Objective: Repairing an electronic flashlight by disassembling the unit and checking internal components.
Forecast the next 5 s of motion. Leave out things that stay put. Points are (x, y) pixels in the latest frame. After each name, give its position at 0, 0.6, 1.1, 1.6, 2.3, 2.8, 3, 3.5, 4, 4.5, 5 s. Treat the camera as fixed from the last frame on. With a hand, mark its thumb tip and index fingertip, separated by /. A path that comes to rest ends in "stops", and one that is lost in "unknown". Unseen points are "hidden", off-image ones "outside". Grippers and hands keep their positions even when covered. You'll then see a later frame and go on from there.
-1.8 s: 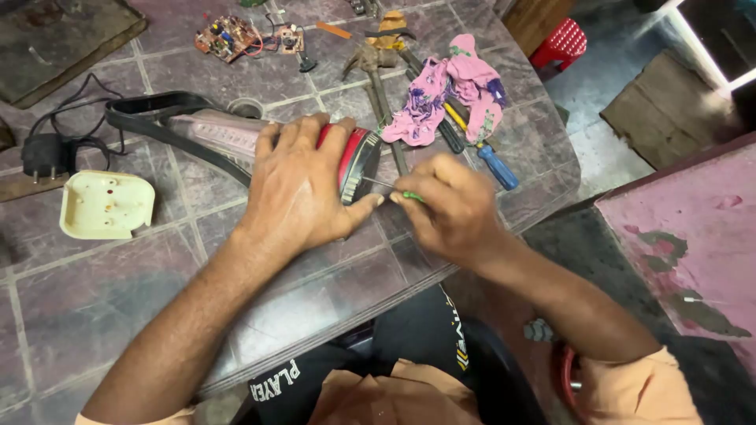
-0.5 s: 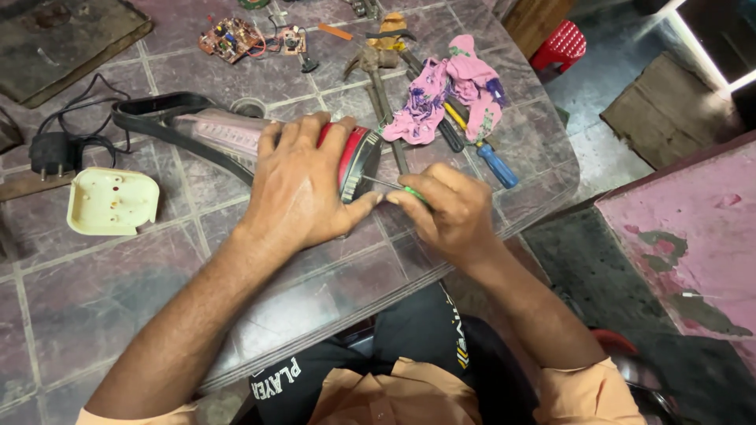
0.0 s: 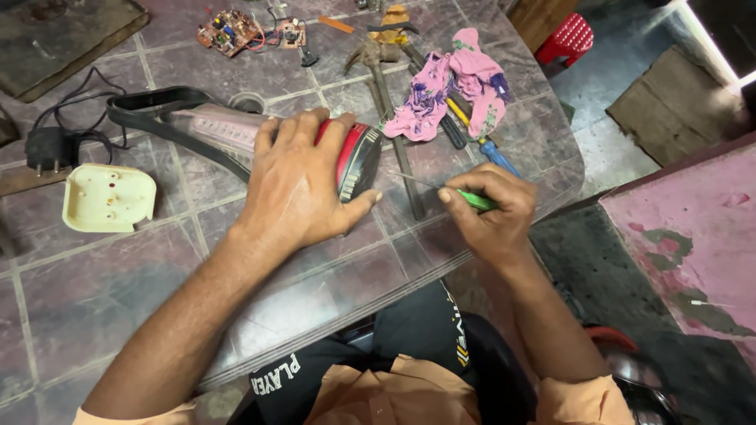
green-handled screwdriver: (455, 192) (428, 195) (402, 188) (407, 192) (385, 187) (372, 180) (403, 191) (387, 187) (406, 196) (407, 198) (507, 173)
right hand: (443, 188)/(451, 184) (415, 193)/(425, 190) (397, 192)/(406, 188) (396, 192)/(404, 183) (396, 205)/(385, 187) (402, 209)/(379, 182) (399, 197)/(385, 184) (401, 197)/(395, 184) (390, 202)/(407, 185) (399, 196)/(411, 191) (452, 193)/(474, 177)

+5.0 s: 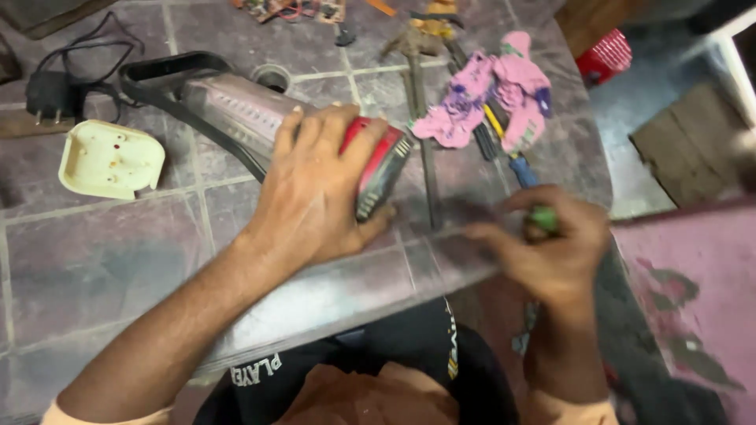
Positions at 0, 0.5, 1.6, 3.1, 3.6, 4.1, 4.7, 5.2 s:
red and black lantern flashlight: (293, 132) (305, 104) (355, 48) (335, 4) (323, 61) (347, 100) (394, 70) (391, 104)
green-handled screwdriver: (535, 217) (426, 144) (498, 62) (510, 28) (486, 49) (453, 73) (501, 94) (502, 110)
left hand: (388, 215)/(375, 121) (405, 185)/(406, 79) (392, 69)/outside (337, 79)/outside (246, 56)/(245, 40) (215, 4)/outside (396, 63)/outside (379, 94)/(295, 22)
right hand: (472, 227)/(498, 213) (414, 90)/(375, 106) (489, 8)/(439, 27) (471, 20)/(419, 26) (441, 36)/(402, 35) (423, 52)/(389, 90) (481, 46)/(429, 91) (472, 103)/(461, 146)

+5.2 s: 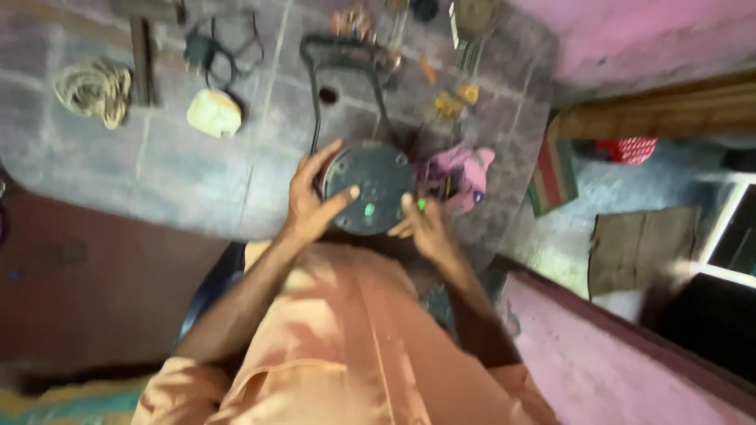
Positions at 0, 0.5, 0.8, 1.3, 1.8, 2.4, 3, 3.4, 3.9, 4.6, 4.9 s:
red and black lantern flashlight: (366, 184) (366, 184) (361, 184) (358, 185) (354, 187) (350, 186) (346, 189) (346, 191) (346, 185) (350, 174) (350, 171)
green-handled screwdriver: (422, 203) (430, 195) (392, 182) (373, 186) (381, 183) (376, 185) (331, 185) (322, 188) (325, 177) (321, 158) (329, 153)
left hand: (355, 191)/(337, 143) (353, 190)/(338, 140) (349, 190)/(334, 140) (348, 195)/(334, 144) (345, 198)/(333, 147) (336, 194)/(322, 144) (337, 195)/(323, 145) (338, 196)/(326, 147) (339, 183)/(330, 138) (339, 174)/(332, 132) (339, 169)/(331, 125)
right hand: (406, 196)/(398, 206) (426, 197)/(422, 176) (389, 188)/(395, 179) (377, 197)/(375, 180) (388, 189)/(390, 182) (392, 189)/(410, 167) (344, 185)/(338, 175) (334, 189)/(319, 185) (318, 187)/(321, 166) (318, 156)/(319, 139) (344, 149)/(327, 128)

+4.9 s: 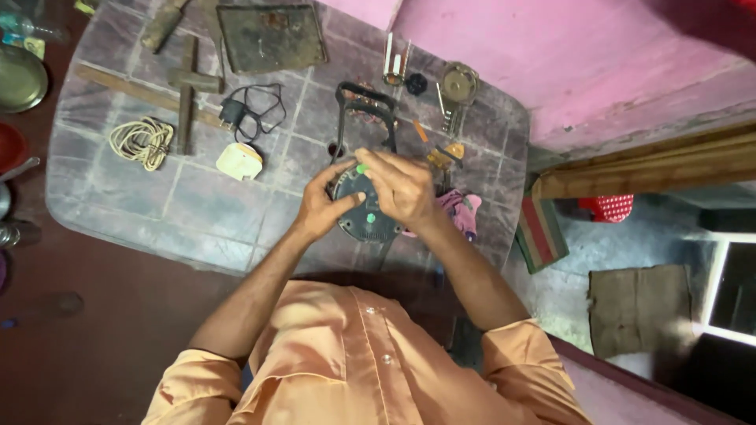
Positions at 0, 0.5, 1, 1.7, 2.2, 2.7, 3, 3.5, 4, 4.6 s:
red and black lantern flashlight: (370, 201) (365, 196) (366, 196) (368, 196) (365, 197) (360, 229) (357, 229) (356, 216) (360, 222) (360, 223)
green-handled screwdriver: (360, 170) (353, 169) (359, 164) (366, 159) (362, 165) (387, 158) (383, 170) (406, 183) (404, 199) (393, 205)
left hand: (360, 198)/(354, 163) (357, 192)/(352, 160) (356, 191)/(352, 164) (361, 192)/(356, 162) (355, 193)/(350, 159) (352, 232)/(355, 190) (354, 221)/(350, 192) (365, 210)/(350, 176) (369, 218)/(356, 181) (373, 220)/(359, 183)
right hand: (372, 168)/(361, 149) (351, 171)/(351, 145) (345, 165)/(349, 125) (350, 159)/(362, 134) (350, 171)/(356, 155) (393, 159)/(391, 153) (385, 175)/(387, 164) (413, 184)/(415, 176) (409, 200)/(404, 189) (399, 206)/(386, 195)

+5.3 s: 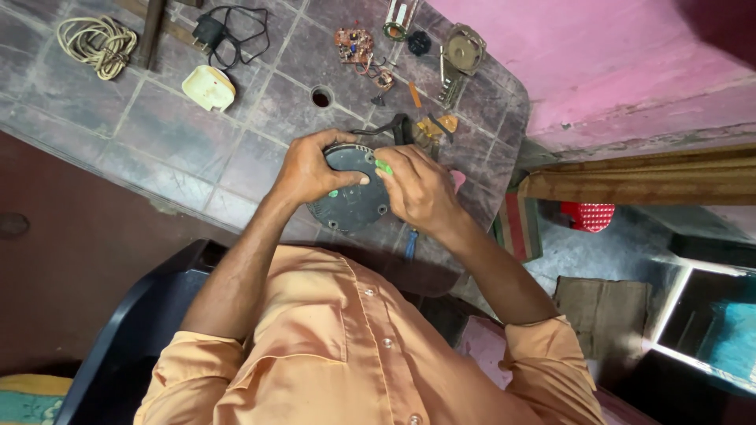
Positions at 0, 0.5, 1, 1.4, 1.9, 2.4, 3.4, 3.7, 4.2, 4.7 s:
red and black lantern flashlight: (350, 187) (352, 177) (361, 178) (353, 187) (358, 186) (363, 186) (363, 185) (364, 182) stops
left hand: (364, 182)/(353, 141) (361, 164)/(351, 127) (365, 164)/(356, 126) (360, 167)/(351, 127) (363, 174)/(351, 131) (363, 169)/(351, 127) (363, 171)/(359, 128) (362, 168)/(350, 125) (366, 168)/(350, 126) (369, 172)/(355, 127)
right hand: (382, 169)/(382, 151) (364, 146)/(370, 146) (386, 157)/(383, 153) (380, 170)/(387, 159) (379, 158)/(387, 152) (377, 153)/(383, 143) (375, 157)/(384, 150) (384, 149)/(387, 120) (376, 147)/(386, 138) (395, 187)/(393, 175)

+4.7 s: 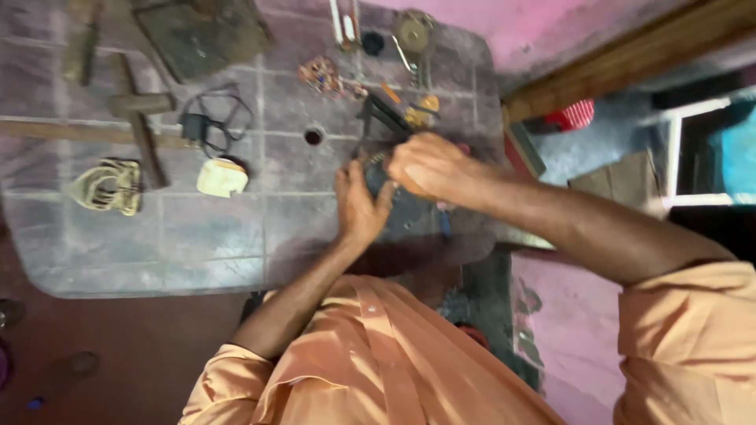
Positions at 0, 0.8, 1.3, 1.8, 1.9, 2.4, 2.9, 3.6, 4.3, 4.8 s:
red and black lantern flashlight: (396, 194) (399, 198) (401, 196) (399, 194) (399, 197) (397, 195) (401, 196) (401, 195) (396, 208) (385, 225)
left hand: (391, 184)/(362, 153) (396, 185)/(365, 156) (396, 186)/(367, 157) (395, 185)/(372, 152) (393, 184)/(368, 153) (386, 190)/(369, 156) (393, 190)/(374, 163) (391, 191)/(371, 162) (388, 202)/(368, 174) (357, 200)/(338, 189)
right hand: (420, 186)/(414, 177) (403, 175)/(403, 169) (402, 166)/(401, 154) (404, 169)/(405, 161) (395, 167)/(393, 149) (396, 167)/(401, 163) (402, 164)/(401, 151) (393, 172)/(395, 168) (437, 176)/(426, 172) (416, 199)/(391, 204)

